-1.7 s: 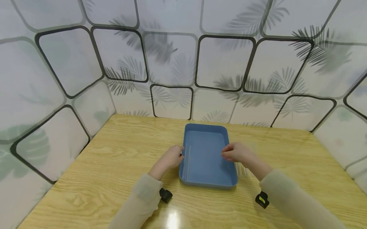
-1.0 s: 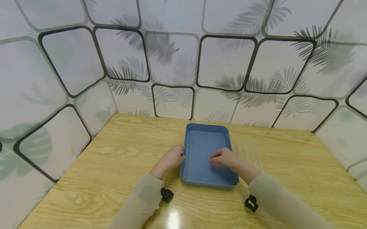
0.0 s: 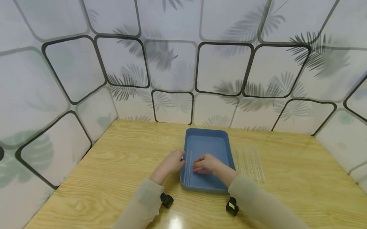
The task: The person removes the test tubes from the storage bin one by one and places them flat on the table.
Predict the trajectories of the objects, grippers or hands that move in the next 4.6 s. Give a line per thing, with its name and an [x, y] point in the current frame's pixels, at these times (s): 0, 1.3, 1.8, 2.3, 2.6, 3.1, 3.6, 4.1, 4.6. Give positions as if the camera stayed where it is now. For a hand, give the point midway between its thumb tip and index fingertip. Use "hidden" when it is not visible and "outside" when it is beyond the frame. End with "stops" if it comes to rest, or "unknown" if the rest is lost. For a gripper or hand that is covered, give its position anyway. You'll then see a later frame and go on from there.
clear glass test tube: [190, 167] [189, 168] [188, 168] [192, 167] [194, 166] [201, 164] [212, 161] [228, 160] [249, 162]
right hand: [193, 164] [188, 167] [187, 167] [191, 165] [194, 163] [201, 162] [212, 159] [227, 158] [247, 160]

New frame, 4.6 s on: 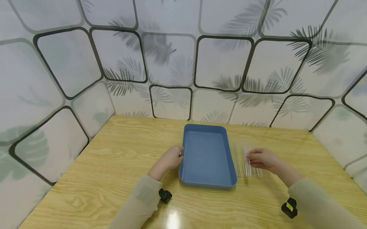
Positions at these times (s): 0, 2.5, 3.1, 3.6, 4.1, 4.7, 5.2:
clear glass test tube: [247, 158] [266, 160] stops
right hand: [245, 156] [266, 161] [267, 162] [267, 160] stops

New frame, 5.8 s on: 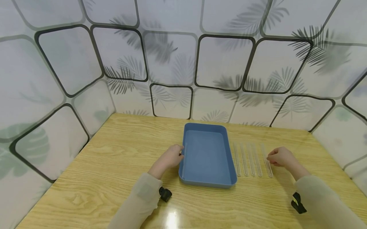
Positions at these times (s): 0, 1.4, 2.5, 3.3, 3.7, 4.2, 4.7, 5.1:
right hand: [268, 158] [229, 151] [197, 158] [192, 160] [189, 159] [187, 158] stops

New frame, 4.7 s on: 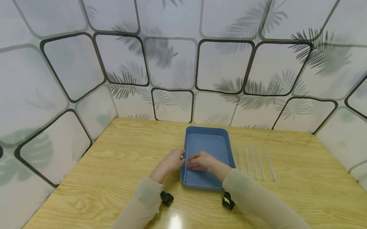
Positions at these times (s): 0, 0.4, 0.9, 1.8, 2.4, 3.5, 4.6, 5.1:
clear glass test tube: [186, 165] [186, 164] [186, 164] [195, 164] [209, 160] [245, 159] [270, 162] [274, 163]
right hand: [188, 162] [186, 161] [186, 161] [194, 159] [208, 156] [243, 154] [269, 158] unknown

